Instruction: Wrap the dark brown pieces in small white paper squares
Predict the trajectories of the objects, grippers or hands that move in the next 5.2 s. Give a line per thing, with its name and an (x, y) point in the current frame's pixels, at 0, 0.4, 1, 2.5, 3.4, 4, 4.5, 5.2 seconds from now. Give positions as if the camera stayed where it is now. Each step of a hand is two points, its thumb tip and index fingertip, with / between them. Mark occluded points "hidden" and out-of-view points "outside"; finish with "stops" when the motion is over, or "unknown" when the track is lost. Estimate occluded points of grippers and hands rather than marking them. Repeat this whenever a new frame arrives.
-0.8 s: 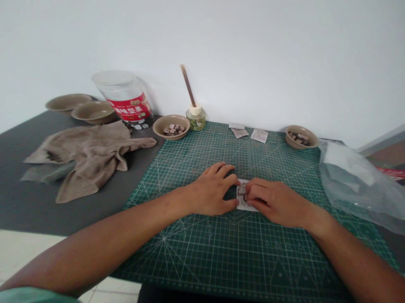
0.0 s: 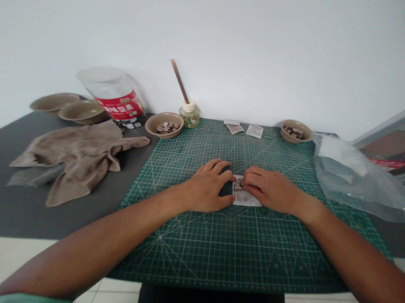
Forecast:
small dark brown square piece: (242, 183) (247, 180) (238, 189) (247, 186) (247, 183) (245, 178) (247, 197) (246, 196)
right hand: (249, 188)/(248, 191) (252, 186)/(250, 189) (247, 192)/(246, 194) (248, 191)/(246, 193) (248, 189)/(248, 191) (250, 184)/(250, 186) (249, 196)/(249, 200) (249, 194)/(249, 198)

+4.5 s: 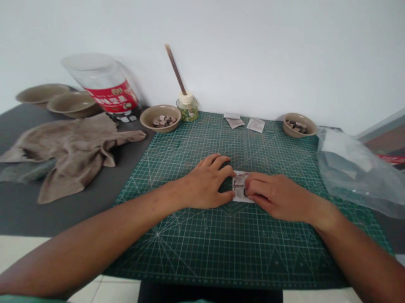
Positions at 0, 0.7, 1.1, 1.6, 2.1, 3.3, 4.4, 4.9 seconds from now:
small dark brown square piece: (246, 192) (244, 191) (240, 183) (249, 180) (241, 178) (243, 193) (237, 180) (249, 184)
right hand: (248, 191)/(248, 195) (248, 189)/(248, 193) (249, 183)/(249, 186) (250, 185)/(251, 188) (249, 179)/(248, 183) (247, 190)/(247, 193) (247, 184)/(247, 187) (250, 188)/(251, 191)

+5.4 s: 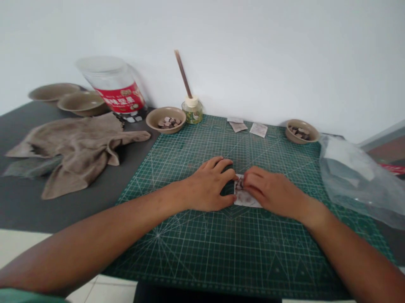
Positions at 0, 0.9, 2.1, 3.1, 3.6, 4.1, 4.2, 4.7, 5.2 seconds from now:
small dark brown square piece: (243, 183) (246, 198) (252, 173) (255, 181) (255, 186) (251, 185) (252, 185) (251, 185) (248, 186)
left hand: (233, 198)/(236, 179) (233, 199)/(236, 180) (245, 177)/(255, 169) (256, 187)/(255, 185) (254, 196)/(263, 180) (251, 194)/(261, 180) (251, 194)/(263, 181) (251, 193)/(262, 181) (256, 196)/(261, 185)
right hand: (251, 188)/(251, 190) (253, 198)/(252, 201) (258, 175)/(257, 178) (257, 190)/(255, 185) (262, 186)/(258, 181) (258, 185)/(251, 177) (258, 185)/(252, 177) (259, 187)/(253, 181) (256, 189)/(252, 182)

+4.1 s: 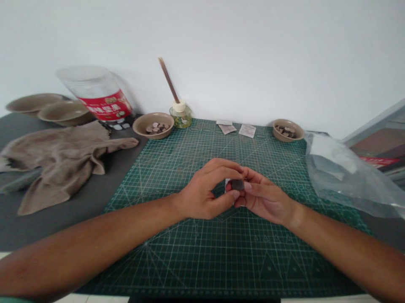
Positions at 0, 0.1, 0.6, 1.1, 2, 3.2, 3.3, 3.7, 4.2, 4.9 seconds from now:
small dark brown square piece: (237, 185) (238, 185) (237, 185) (234, 186) (243, 183) (232, 192) (232, 192) (231, 192) (231, 191) (227, 194)
left hand: (238, 194)/(246, 180) (237, 195)/(247, 181) (237, 194)/(247, 181) (242, 196)/(246, 185) (234, 190)/(245, 177) (224, 200)/(229, 181) (224, 200)/(229, 181) (225, 199)/(228, 183) (224, 201)/(224, 188) (223, 201)/(222, 185)
right hand: (244, 185)/(238, 178) (244, 185)/(238, 177) (245, 187)/(240, 181) (242, 189)/(239, 182) (250, 183)/(246, 178) (234, 197)/(232, 188) (235, 197)/(230, 190) (235, 197)/(231, 196) (236, 197)/(230, 198) (231, 198)/(227, 200)

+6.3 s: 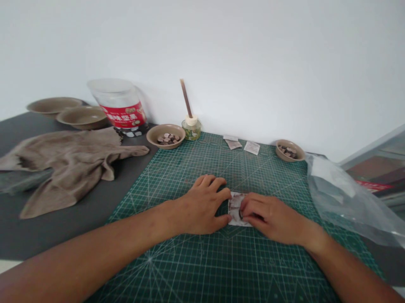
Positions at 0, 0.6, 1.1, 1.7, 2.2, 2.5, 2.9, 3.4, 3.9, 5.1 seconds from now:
small dark brown square piece: (241, 214) (242, 205) (238, 202) (243, 197) (235, 198) (237, 206) (236, 210) (243, 195) (240, 209) (243, 203)
right hand: (244, 213)/(244, 217) (245, 210)/(244, 214) (245, 208)/(242, 211) (247, 201)/(243, 203) (242, 202)/(239, 204) (242, 208)/(241, 212) (244, 211)/(244, 214) (244, 204)/(244, 205) (246, 209)/(245, 211) (245, 209)/(246, 212)

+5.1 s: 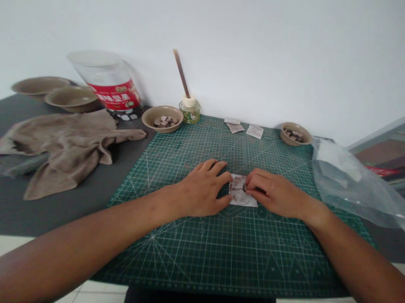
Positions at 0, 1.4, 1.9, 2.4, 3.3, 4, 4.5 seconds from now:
small dark brown square piece: (245, 188) (240, 195) (240, 181) (242, 193) (241, 180) (238, 193) (236, 179)
right hand: (247, 194)/(248, 197) (247, 192)/(248, 195) (244, 186)/(246, 188) (245, 194)/(245, 197) (246, 186)/(247, 188) (243, 196)/(242, 199) (243, 185)/(242, 187)

